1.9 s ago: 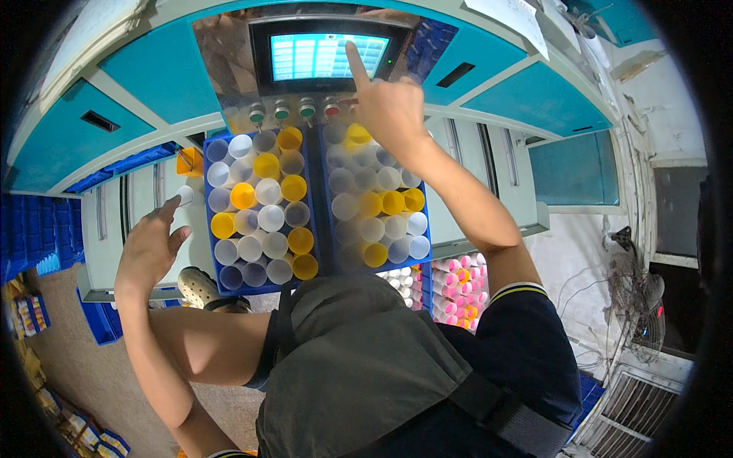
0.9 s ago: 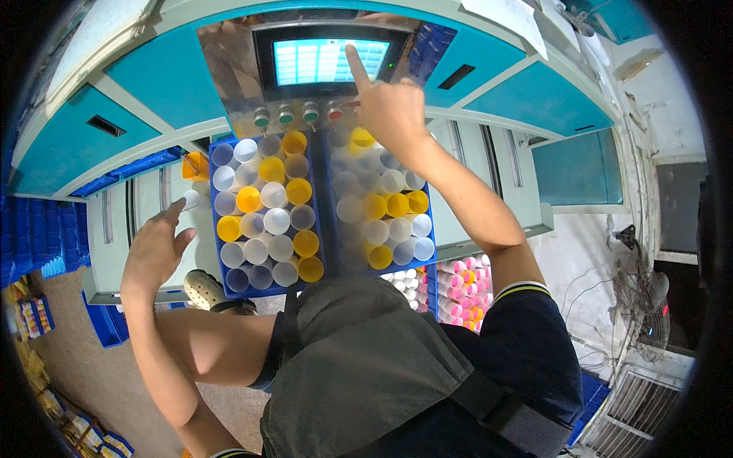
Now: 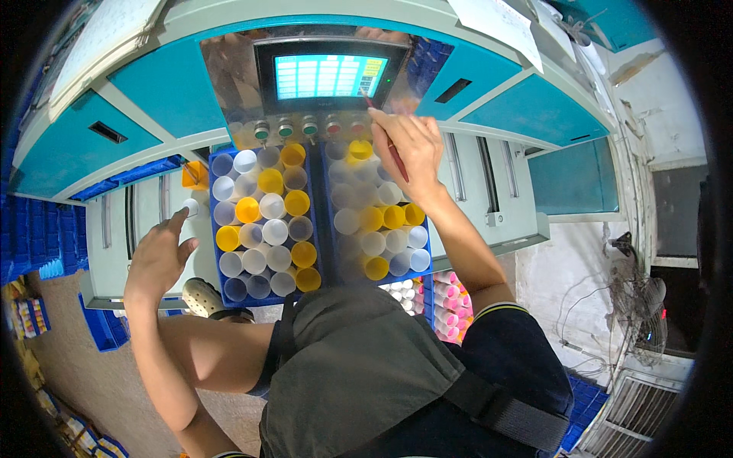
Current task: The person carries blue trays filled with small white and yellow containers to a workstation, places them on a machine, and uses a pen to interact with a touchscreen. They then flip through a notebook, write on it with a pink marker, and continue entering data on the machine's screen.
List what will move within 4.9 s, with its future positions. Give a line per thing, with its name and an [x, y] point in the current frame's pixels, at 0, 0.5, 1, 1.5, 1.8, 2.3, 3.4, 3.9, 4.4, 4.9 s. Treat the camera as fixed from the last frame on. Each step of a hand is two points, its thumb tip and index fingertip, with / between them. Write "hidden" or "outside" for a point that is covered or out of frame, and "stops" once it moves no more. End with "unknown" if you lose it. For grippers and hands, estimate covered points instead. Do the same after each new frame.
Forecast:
dark red pen: [391, 147] [376, 131] [381, 146] [376, 137] [387, 140] [373, 124] [389, 148] [393, 139] outside outside
right hand: [378, 128]/[375, 112] [365, 118]/[364, 107] [375, 138]/[375, 119] [370, 126]/[365, 112] [384, 128]/[379, 115] [364, 115]/[363, 98] [374, 146]/[385, 115] [385, 132]/[385, 109] outside outside

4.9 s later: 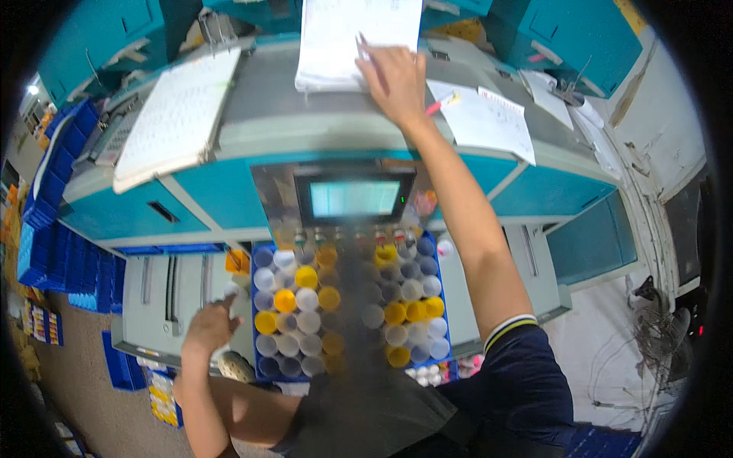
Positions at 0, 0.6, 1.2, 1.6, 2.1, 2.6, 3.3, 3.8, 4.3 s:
dark red pen: [376, 66] [402, 243] [410, 236] [362, 132] [365, 135] [329, 218] [285, 334] [273, 327] [264, 330]
white ring-bound notebook: [178, 117] [178, 117] [178, 117] [178, 117] [191, 111] [181, 117] [202, 397] [199, 398] [196, 406]
left hand: [240, 321]/[232, 295] [239, 324]/[233, 296] [232, 296]/[221, 264] [132, 178]/[138, 188] [137, 159]/[132, 167] [144, 165]/[145, 171] [235, 451]/[207, 440] [234, 445]/[214, 436] [203, 438]/[171, 435]
right hand: [360, 64]/[365, 50] [401, 232]/[394, 223] [402, 228]/[399, 212] [349, 134]/[350, 111] [354, 132]/[355, 118] [230, 100]/[243, 92] [267, 359]/[256, 342] [264, 347]/[252, 331] [253, 345]/[246, 335]

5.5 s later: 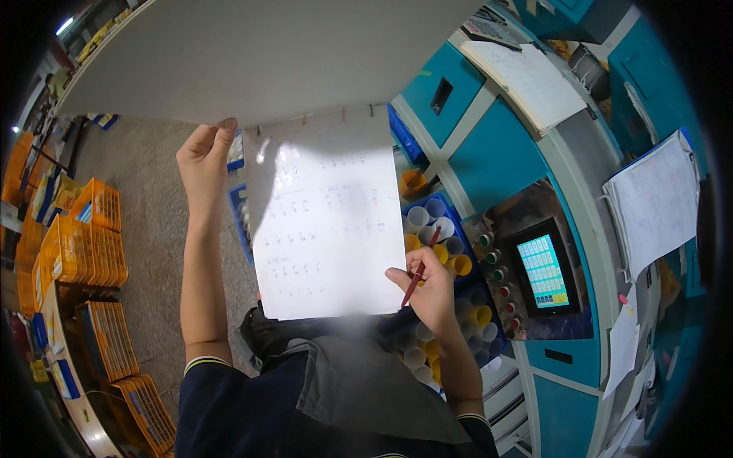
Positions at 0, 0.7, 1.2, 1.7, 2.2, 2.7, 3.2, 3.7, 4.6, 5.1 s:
dark red pen: [419, 270] [410, 264] [404, 260] [477, 250] [411, 246] [418, 268] [521, 133] [410, 278] [562, 211] [409, 268]
white ring-bound notebook: [325, 218] [318, 216] [309, 219] [324, 238] [309, 226] [320, 223] [324, 222] [318, 221] [327, 223] [317, 218]
left hand: [231, 120]/[237, 119] [198, 126]/[220, 117] [219, 123]/[224, 118] [214, 132]/[216, 131] [214, 132]/[219, 129] [214, 126]/[222, 128] [184, 146]/[224, 120] [230, 125]/[233, 118] [217, 134]/[224, 119] [223, 119]/[226, 110]
right hand: [389, 274]/[409, 267] [478, 164]/[434, 138] [380, 267]/[397, 263] [415, 252]/[421, 222] [380, 250]/[403, 239] [390, 274]/[408, 274] [518, 92]/[421, 82] [384, 282]/[401, 272] [538, 146]/[478, 114] [380, 276]/[397, 265]

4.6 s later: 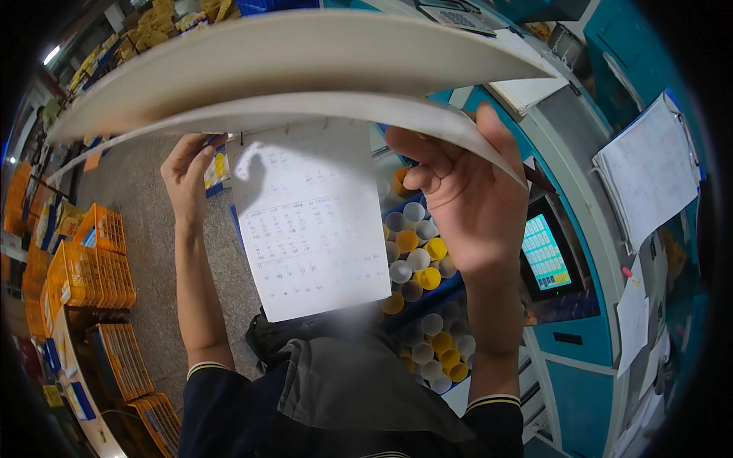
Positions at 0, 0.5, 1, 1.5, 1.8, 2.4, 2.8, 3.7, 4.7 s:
dark red pen: [536, 177] [404, 260] [407, 264] [403, 264] [401, 265] [397, 265] [460, 260] [405, 271] [395, 275]
left hand: [208, 146]/[213, 132] [212, 133]/[214, 124] [212, 133]/[215, 126] [196, 148]/[205, 137] [213, 142]/[212, 130] [211, 132]/[212, 123] [211, 136]/[209, 125] [211, 138]/[214, 130] [218, 143]/[222, 135]
right hand: [501, 117]/[437, 95] [376, 271]/[392, 259] [384, 271]/[400, 267] [501, 156]/[457, 134] [484, 141]/[417, 158] [374, 268]/[395, 268] [420, 264]/[433, 270] [377, 275]/[395, 264] [374, 275]/[396, 277]

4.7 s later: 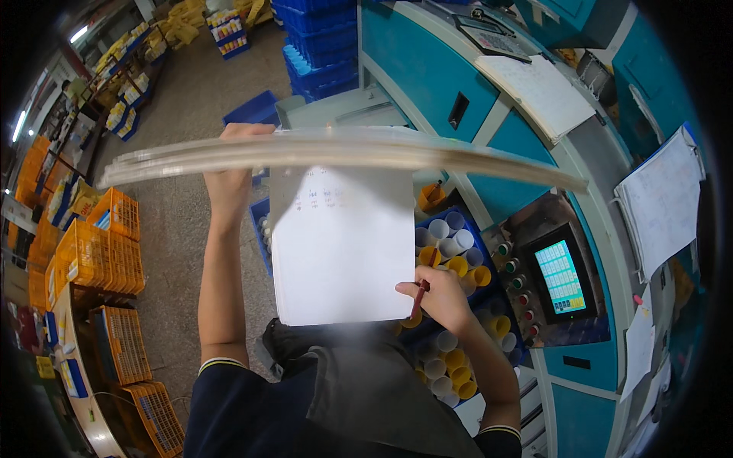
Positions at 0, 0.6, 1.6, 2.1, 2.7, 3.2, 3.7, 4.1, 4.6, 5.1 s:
dark red pen: [421, 290] hidden [440, 269] [436, 289] [459, 290] [561, 223] [563, 216] [532, 243] [429, 286] [426, 339]
white ring-bound notebook: [342, 227] [359, 224] [350, 227] [353, 225] [357, 238] [363, 227] [356, 229] [351, 231] [340, 228] [345, 257]
left hand: [263, 142]/[267, 134] [273, 148]/[272, 131] [258, 136]/[262, 139] [256, 134]/[262, 138] [258, 139]/[260, 134] [242, 152]/[242, 145] [234, 196]/[251, 152] [255, 179]/[252, 155] [235, 145]/[243, 146] [278, 116]/[281, 128]
right hand: [401, 288]/[422, 291] [482, 223]/[487, 202] [412, 276]/[431, 273] [415, 284]/[439, 289] [427, 291]/[446, 298] [459, 218]/[484, 155] [456, 212]/[483, 152] [502, 198]/[459, 196] [407, 284]/[417, 277] [407, 334]/[417, 327]

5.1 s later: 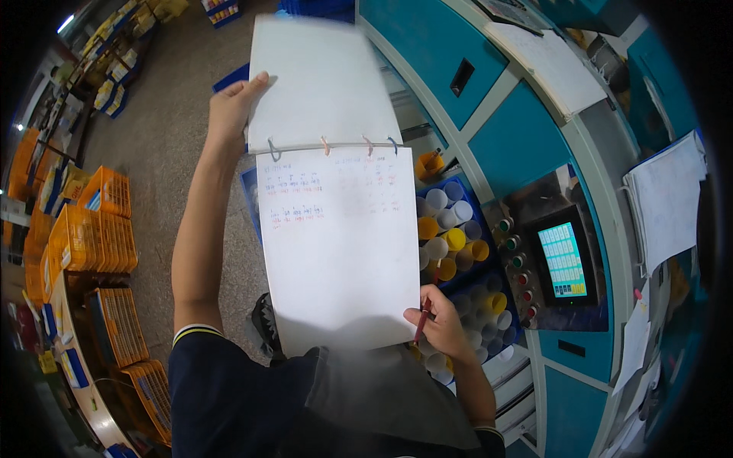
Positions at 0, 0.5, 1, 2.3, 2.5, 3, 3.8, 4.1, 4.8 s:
dark red pen: [423, 318] [420, 313] hidden [654, 222] [653, 224] [658, 231] stops
left hand: [265, 78]/[269, 90] [248, 160]/[280, 168] [287, 189]/[278, 164] [276, 197]/[270, 162] [283, 182]/[275, 158] [289, 199]/[295, 170] [294, 198]/[293, 173] [289, 191]/[293, 171] [292, 188]/[296, 170]
right hand: [403, 312]/[414, 305] [399, 310]/[414, 307] [448, 284]/[451, 260] [650, 212]/[659, 207] [648, 217]/[657, 211] [658, 222]/[662, 210] stops

